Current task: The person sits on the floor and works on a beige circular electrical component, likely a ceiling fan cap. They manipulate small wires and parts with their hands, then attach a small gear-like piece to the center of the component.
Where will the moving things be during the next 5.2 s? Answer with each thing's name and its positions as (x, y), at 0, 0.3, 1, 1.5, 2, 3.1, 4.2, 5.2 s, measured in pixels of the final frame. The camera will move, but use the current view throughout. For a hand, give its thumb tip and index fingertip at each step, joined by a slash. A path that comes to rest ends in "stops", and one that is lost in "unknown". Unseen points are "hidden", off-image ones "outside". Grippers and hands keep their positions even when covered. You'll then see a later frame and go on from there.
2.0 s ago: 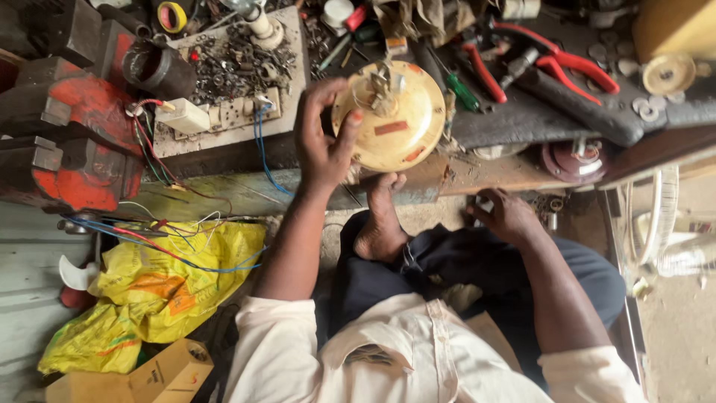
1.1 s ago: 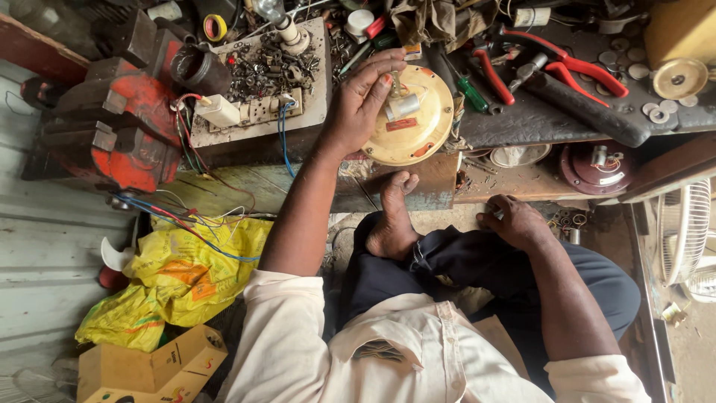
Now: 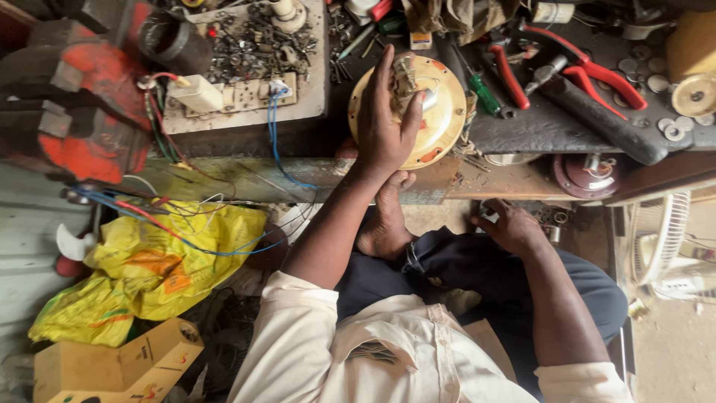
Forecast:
left hand: (420, 95)/(387, 51) (431, 92)/(396, 50) (436, 94)/(412, 53) (428, 97)/(412, 65) (403, 93)/(379, 61) (408, 98)/(390, 66) (390, 107)/(398, 66) (396, 111)/(391, 69)
right hand: (471, 220)/(487, 202) (473, 220)/(487, 204) (473, 221)/(486, 206) (480, 229)/(485, 220) (469, 220)/(484, 205) stops

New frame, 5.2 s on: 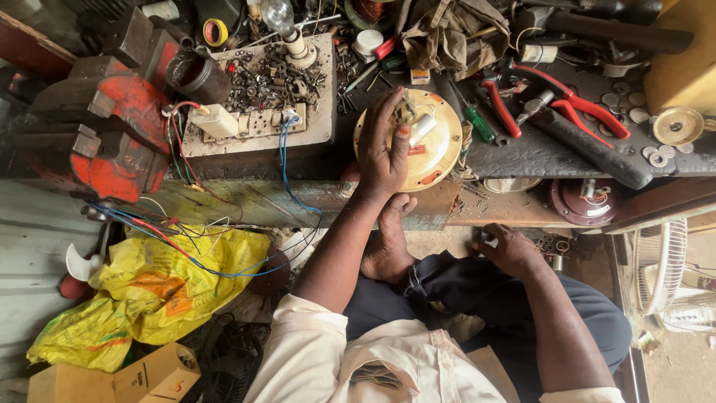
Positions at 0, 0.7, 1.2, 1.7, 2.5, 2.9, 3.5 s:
left hand: (403, 128)/(398, 91) (424, 104)/(397, 94) (405, 103)/(411, 89) (435, 74)/(427, 84) (425, 64)/(439, 82) (437, 66)/(447, 77) (433, 77)/(429, 102)

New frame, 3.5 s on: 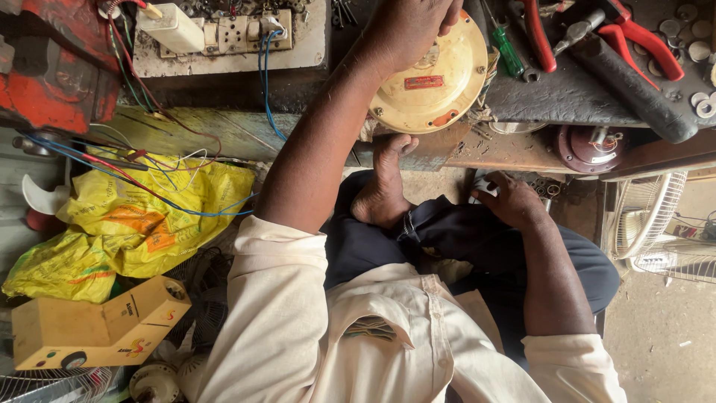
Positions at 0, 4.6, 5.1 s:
right hand: (474, 195)/(489, 177) (440, 124)/(437, 116) (436, 136)/(433, 133)

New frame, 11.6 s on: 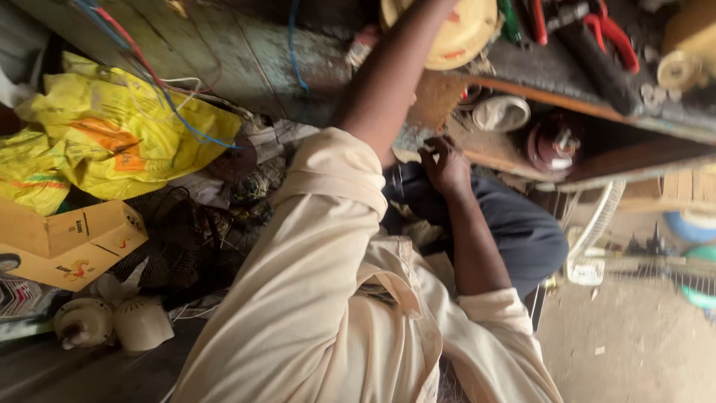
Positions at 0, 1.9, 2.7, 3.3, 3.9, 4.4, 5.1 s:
beige ceiling fan motor: hidden (446, 6) (497, 95) (526, 44) (487, 64) (441, 118) (480, 64)
right hand: (420, 151)/(425, 143) (431, 149)/(440, 135) (473, 113)/(576, 85) (487, 140)/(519, 116) (483, 161)/(499, 141) (501, 180)/(500, 148) (631, 84)/outside

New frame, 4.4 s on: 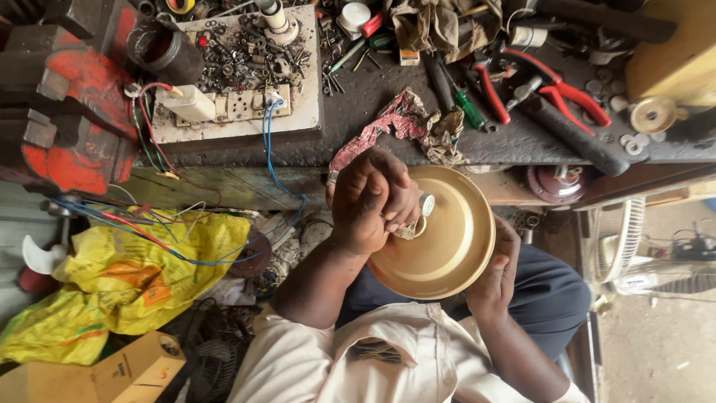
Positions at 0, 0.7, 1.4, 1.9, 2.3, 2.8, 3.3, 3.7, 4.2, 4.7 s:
beige ceiling fan motor: (430, 232) (451, 169) (418, 116) (424, 111) (430, 112) (428, 111) (429, 113) (434, 114) stops
small round beige and gold cap: (652, 114) (652, 114) (652, 114) (652, 114) (649, 114) (651, 106) (614, 112) (466, 113) (452, 113) (447, 116)
left hand: (372, 183)/(400, 181) (334, 78)/(376, 82) (320, 61)/(343, 63) (335, 66)/(351, 69) (344, 62)/(356, 60) (338, 60)/(354, 60) (339, 62)/(355, 60) (344, 65)/(359, 61) stops
right hand: (502, 263)/(492, 220) (595, 150)/(537, 84) (466, 125)/(501, 84) (680, 138)/(672, 140) (656, 136)/(674, 130) (670, 131)/(679, 125) (623, 140)/(634, 133) (467, 128)/(483, 120) (448, 145)/(471, 121) (458, 146)/(473, 124)

